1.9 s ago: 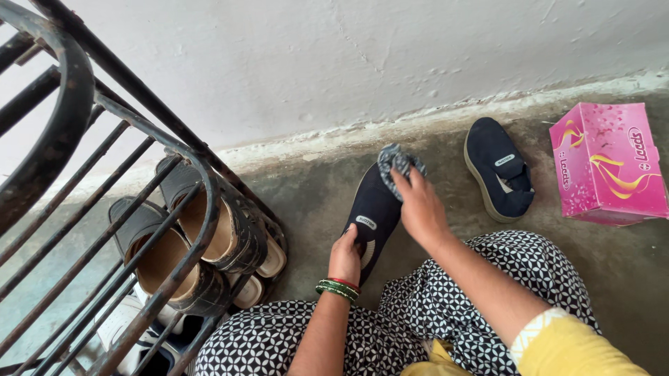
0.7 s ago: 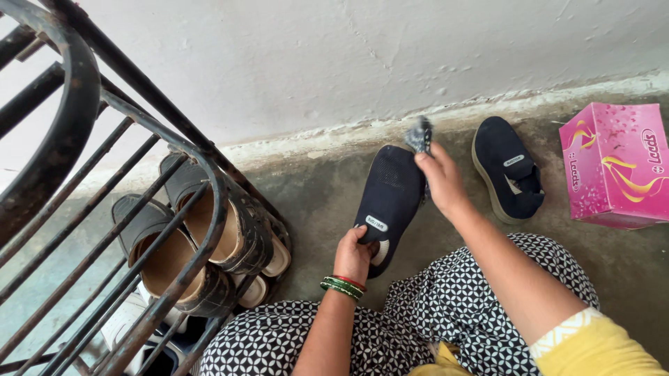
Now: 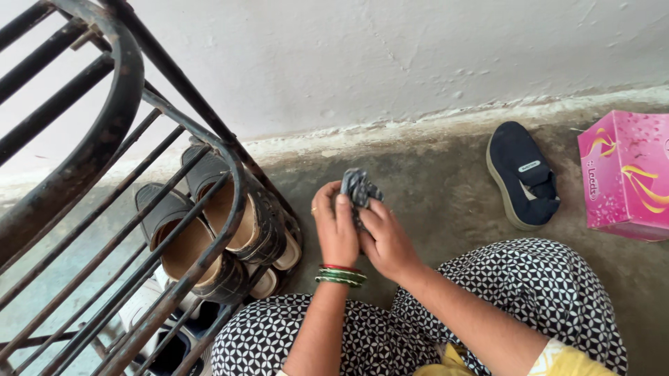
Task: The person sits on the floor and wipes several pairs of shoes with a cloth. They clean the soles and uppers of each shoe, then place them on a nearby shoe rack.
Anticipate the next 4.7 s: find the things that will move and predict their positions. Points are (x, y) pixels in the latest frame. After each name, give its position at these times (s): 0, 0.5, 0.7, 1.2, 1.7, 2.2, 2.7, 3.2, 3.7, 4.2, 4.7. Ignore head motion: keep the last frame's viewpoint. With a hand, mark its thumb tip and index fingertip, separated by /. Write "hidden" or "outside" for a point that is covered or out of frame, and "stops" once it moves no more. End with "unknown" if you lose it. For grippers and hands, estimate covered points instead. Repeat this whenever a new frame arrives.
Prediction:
navy slip-on shoe: (353, 214) (348, 213) (342, 215) (353, 209) (373, 216) (384, 212) (388, 200) (401, 206) (403, 208) (403, 207) (399, 219)
grey patterned cloth: (360, 188) (342, 171) (369, 197) (373, 181) (404, 155) (403, 182) (408, 211) (407, 239) (414, 237) (423, 201) (420, 192)
left hand: (343, 197)/(337, 184) (339, 204)/(329, 187) (324, 205)/(315, 190) (349, 200)/(337, 182) (375, 184)/(356, 167) (382, 167)/(366, 158) (377, 160)/(363, 153) (398, 162)/(392, 153) (404, 163)/(397, 157) (404, 164)/(396, 158) (412, 168)/(404, 153)
right hand: (364, 233)/(359, 210) (360, 205)/(352, 172) (373, 233)/(364, 208) (377, 220)/(368, 195) (404, 197)/(412, 160) (400, 205)/(401, 183) (419, 215)/(419, 199) (407, 231)/(411, 216) (411, 230)/(410, 206) (413, 218)/(421, 195) (405, 222)/(416, 180)

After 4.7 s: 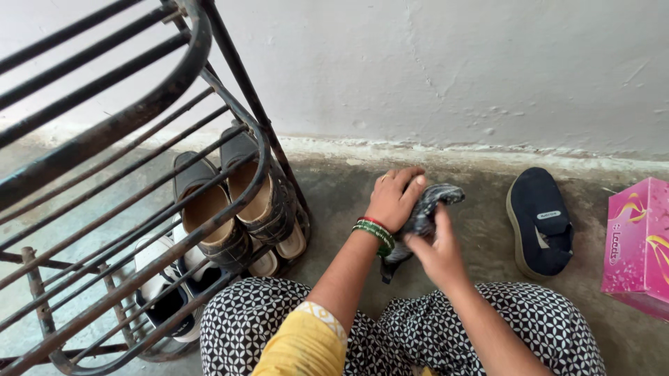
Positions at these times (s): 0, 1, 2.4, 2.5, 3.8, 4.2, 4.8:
navy slip-on shoe: (402, 232) (405, 203) (403, 223) (403, 224) (424, 220) (408, 243) (392, 246)
grey patterned cloth: (429, 211) (410, 243) (377, 244) (376, 232) (378, 213) (339, 232) (342, 237)
left hand: (425, 185)/(421, 171) (393, 211)/(390, 184) (370, 225)/(373, 215) (370, 215)/(371, 202) (366, 231)/(374, 212) (359, 240)/(364, 224) (358, 238)/(363, 217)
right hand: (407, 236)/(428, 199) (408, 186)/(407, 170) (416, 178)/(413, 174) (416, 179)/(412, 176) (451, 195)/(464, 188) (430, 260)/(439, 231) (417, 249)/(400, 224)

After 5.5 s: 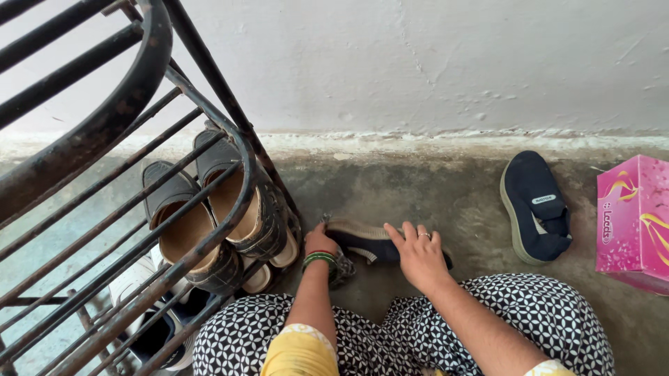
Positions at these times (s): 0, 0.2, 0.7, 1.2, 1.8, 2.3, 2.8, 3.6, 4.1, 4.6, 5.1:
navy slip-on shoe: (378, 243) (385, 244) (381, 236) (379, 241) (406, 209) (403, 210) (415, 202) (402, 222) (399, 226) stops
grey patterned cloth: (337, 261) (331, 247) (323, 232) (343, 254) (387, 196) (387, 207) (396, 179) (369, 226) (371, 247) (349, 254) (365, 198)
left hand: (325, 233)/(324, 214) (356, 241)/(359, 215) (342, 228)/(342, 206) (338, 236)/(327, 215) (398, 213)/(391, 185) (380, 220)/(386, 186) (405, 203)/(400, 180) (364, 228)/(366, 201) (356, 234)/(359, 215) (357, 261)/(339, 233) (355, 203)/(352, 187)
right hand: (409, 248)/(390, 222) (409, 244)/(391, 219) (408, 242)/(391, 217) (390, 270)/(397, 223) (390, 238)/(410, 202) (419, 187)/(416, 171) (411, 190)/(422, 180) (410, 195)/(425, 182) (408, 197)/(423, 185) (411, 198)/(427, 185) (413, 201)/(427, 188)

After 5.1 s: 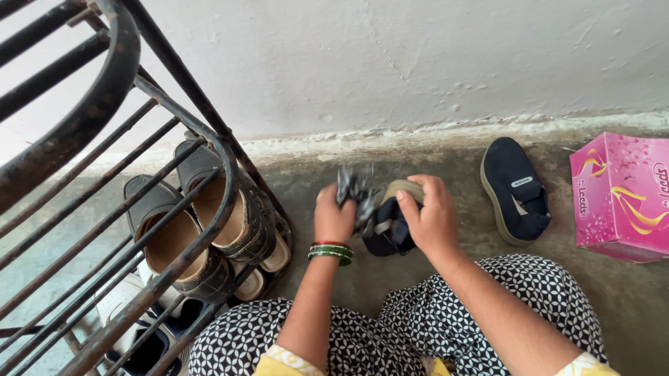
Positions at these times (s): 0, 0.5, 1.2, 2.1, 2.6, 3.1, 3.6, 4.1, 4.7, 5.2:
navy slip-on shoe: (391, 221) (388, 218) (405, 218) (385, 239) (368, 236) (383, 245) (375, 243) (376, 244) (375, 242) (370, 240)
grey patterned cloth: (356, 196) (361, 217) (375, 215) (346, 223) (382, 232) (347, 223) (325, 230) (327, 242) (329, 233) (324, 234)
left hand: (347, 202)/(343, 187) (360, 228)/(355, 214) (374, 230)/(369, 205) (355, 244)/(364, 218) (395, 254)/(409, 229) (355, 243)/(360, 214) (329, 247)/(320, 217) (332, 250)/(316, 225) (340, 249)/(321, 224) (335, 243)/(322, 226)
right hand: (402, 194)/(413, 181) (394, 185)/(398, 174) (406, 203)/(428, 184) (429, 252)/(426, 226) (408, 250)/(404, 230) (410, 262)/(402, 222) (410, 262)/(403, 223) (418, 246)/(404, 221) (418, 250)/(404, 220) (407, 259)/(400, 219)

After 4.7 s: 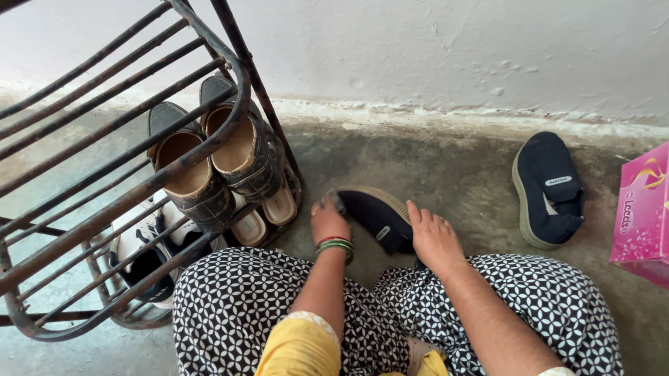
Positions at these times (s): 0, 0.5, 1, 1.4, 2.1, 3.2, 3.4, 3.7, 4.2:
navy slip-on shoe: (378, 219) (374, 216) (398, 186) (427, 201) (409, 198) (422, 193) (420, 197) (418, 191) (417, 192)
grey patterned cloth: (333, 203) (330, 205) (362, 175) (426, 162) (381, 201) (396, 202) (397, 186) (402, 189) (408, 179)
left hand: (342, 221)/(327, 193) (339, 216)/(329, 197) (357, 175)/(352, 150) (414, 183)/(422, 147) (379, 182)/(382, 166) (403, 223)/(402, 197) (389, 183)/(388, 168) (413, 217)/(405, 188) (418, 204)/(414, 179)
right hand: (421, 235)/(412, 202) (408, 242)/(408, 200) (406, 213)/(435, 180) (438, 188)/(444, 155) (430, 178)/(429, 165) (437, 146)/(441, 142) (440, 148)/(441, 145) (425, 149)/(432, 141) (429, 143)/(434, 137)

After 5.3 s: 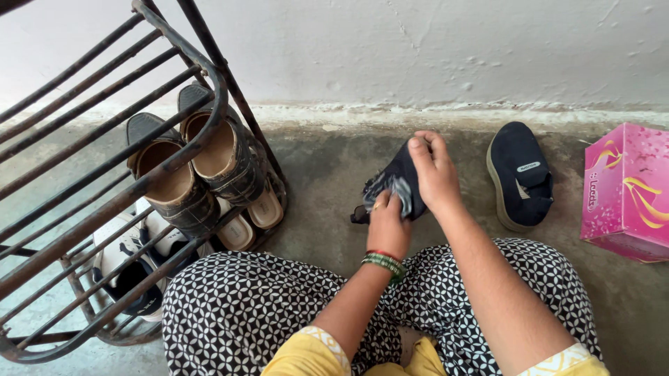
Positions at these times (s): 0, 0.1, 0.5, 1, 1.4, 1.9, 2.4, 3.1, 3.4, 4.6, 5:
navy slip-on shoe: (400, 183) (401, 186) (407, 188) (405, 192) (397, 202) (395, 210) (391, 209) (387, 207) (386, 196) (378, 204) (378, 189)
grey patterned cloth: (387, 192) (380, 200) (380, 181) (382, 177) (340, 172) (370, 210) (379, 208) (406, 206) (369, 210) (418, 187) (400, 175)
left hand: (399, 218)/(397, 192) (386, 218)/(388, 195) (391, 207)/(389, 180) (392, 197)/(392, 175) (341, 192)/(342, 172) (368, 208)/(371, 193) (368, 232)/(367, 225) (362, 226)/(359, 224) (354, 215)/(353, 212) (355, 217)/(355, 214) (357, 200)/(355, 198)
right hand: (416, 143)/(419, 136) (425, 141)/(424, 136) (423, 152)/(423, 144) (403, 168)/(421, 145) (448, 177)/(455, 179) (364, 245)/(376, 203) (391, 231)/(376, 215) (413, 222)/(403, 207) (375, 239)/(364, 219) (422, 205)/(418, 191) (409, 198)/(398, 183)

